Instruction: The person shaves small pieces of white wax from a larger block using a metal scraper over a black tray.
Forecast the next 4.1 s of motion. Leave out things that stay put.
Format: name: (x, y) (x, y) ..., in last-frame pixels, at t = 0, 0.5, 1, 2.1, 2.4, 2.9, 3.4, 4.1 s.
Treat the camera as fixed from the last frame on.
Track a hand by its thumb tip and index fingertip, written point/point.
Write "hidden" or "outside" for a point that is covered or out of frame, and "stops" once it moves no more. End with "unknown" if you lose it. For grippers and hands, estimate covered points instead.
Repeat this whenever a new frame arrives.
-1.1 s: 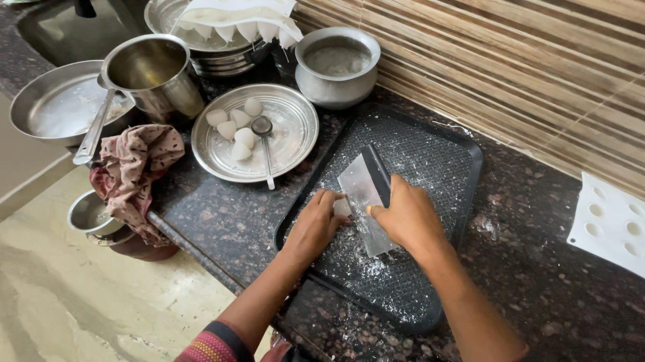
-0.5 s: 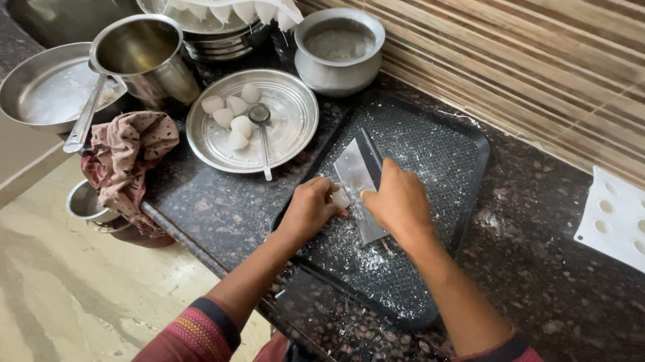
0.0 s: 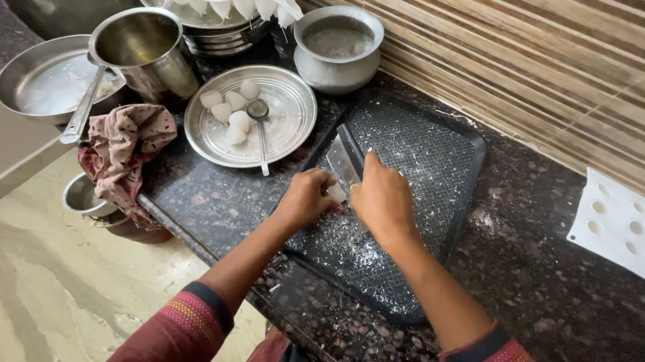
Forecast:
metal scraper with black handle: (347, 169) (339, 163) (360, 171) (362, 172) (357, 172) (357, 174) (352, 172) (347, 164)
left hand: (337, 207)/(330, 185) (337, 205)/(328, 184) (339, 205)/(329, 184) (340, 207)/(338, 185) (342, 204)/(336, 179) (335, 165)/(334, 144) (332, 168)/(327, 152) (333, 168)/(327, 155)
right hand: (356, 189)/(371, 171) (355, 174)/(360, 163) (370, 184)/(379, 166) (362, 185)/(380, 163) (362, 184)/(377, 165) (360, 182)/(372, 165) (364, 167)/(366, 157) (360, 178)/(367, 166)

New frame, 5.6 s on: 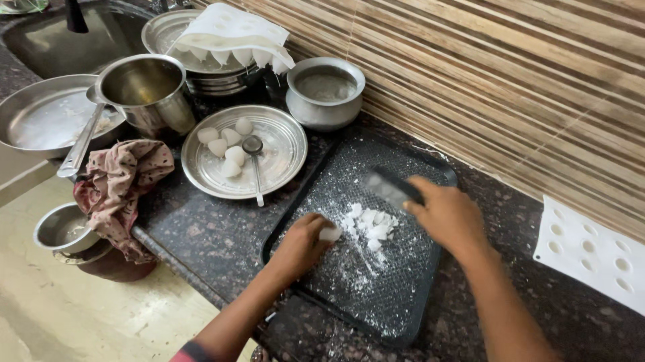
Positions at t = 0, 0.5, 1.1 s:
metal scraper with black handle: (393, 190) (386, 206) (375, 209)
small white wax piece: (330, 233) (344, 227) (344, 225)
left hand: (331, 244)/(333, 228) (341, 236)/(342, 217) (345, 234)/(337, 221)
right hand: (406, 208)/(404, 196) (385, 220)/(408, 211) (375, 221)/(394, 210)

